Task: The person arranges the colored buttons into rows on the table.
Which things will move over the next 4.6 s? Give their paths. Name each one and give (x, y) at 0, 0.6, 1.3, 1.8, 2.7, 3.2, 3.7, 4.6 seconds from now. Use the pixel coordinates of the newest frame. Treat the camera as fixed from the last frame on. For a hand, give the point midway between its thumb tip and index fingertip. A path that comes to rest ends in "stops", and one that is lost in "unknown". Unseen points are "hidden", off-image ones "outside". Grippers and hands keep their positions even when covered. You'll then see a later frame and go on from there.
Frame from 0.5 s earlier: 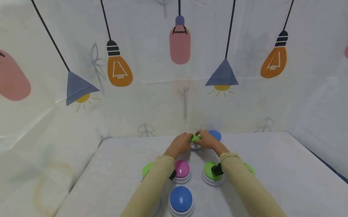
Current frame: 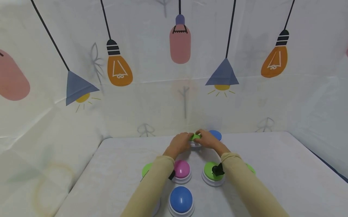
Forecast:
green button with white base: (196, 139) (198, 136) (201, 141) (204, 147) (215, 169) (223, 184) (224, 195) (224, 205)
left hand: (192, 141) (195, 140) (199, 145) (204, 152) (216, 177) (224, 193) (224, 204) outside
right hand: (196, 138) (199, 135) (203, 140) (207, 146) (219, 171) (226, 187) (226, 198) (227, 212)

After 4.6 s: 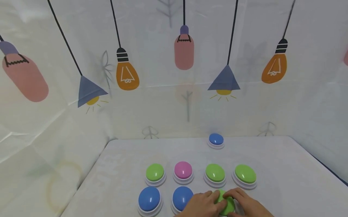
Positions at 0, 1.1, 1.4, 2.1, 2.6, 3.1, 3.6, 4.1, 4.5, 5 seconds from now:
left hand: outside outside (226, 216) (220, 209) (220, 201) (218, 189) (218, 164) (217, 146) (220, 140) (216, 141)
right hand: (227, 211) (225, 210) (225, 209) (225, 206) (224, 198) (226, 183) (229, 164) (228, 144) (223, 137) (219, 137)

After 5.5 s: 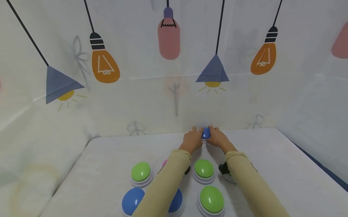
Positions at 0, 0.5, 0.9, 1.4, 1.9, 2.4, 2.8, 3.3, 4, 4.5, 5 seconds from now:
blue button with white base: (205, 134) (204, 134) (204, 135) (204, 135) (203, 137) (202, 137) (202, 138) (204, 138) (206, 142) (214, 145) (229, 160)
left hand: (203, 136) (204, 141) (204, 141) (203, 142) (203, 144) (201, 143) (200, 144) (201, 145) (203, 148) (211, 154) (226, 172)
right hand: (209, 135) (210, 135) (209, 136) (208, 136) (207, 138) (206, 138) (206, 138) (207, 138) (209, 140) (218, 144) (233, 160)

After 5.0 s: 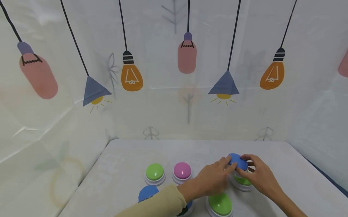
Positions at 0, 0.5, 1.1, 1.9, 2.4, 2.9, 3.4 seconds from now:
blue button with white base: (237, 164) (248, 183) (254, 199) (254, 206) stops
left hand: (234, 175) (249, 199) outside outside outside outside outside
right hand: (241, 165) (252, 186) (259, 203) (257, 211) (259, 211) (259, 211) (258, 206)

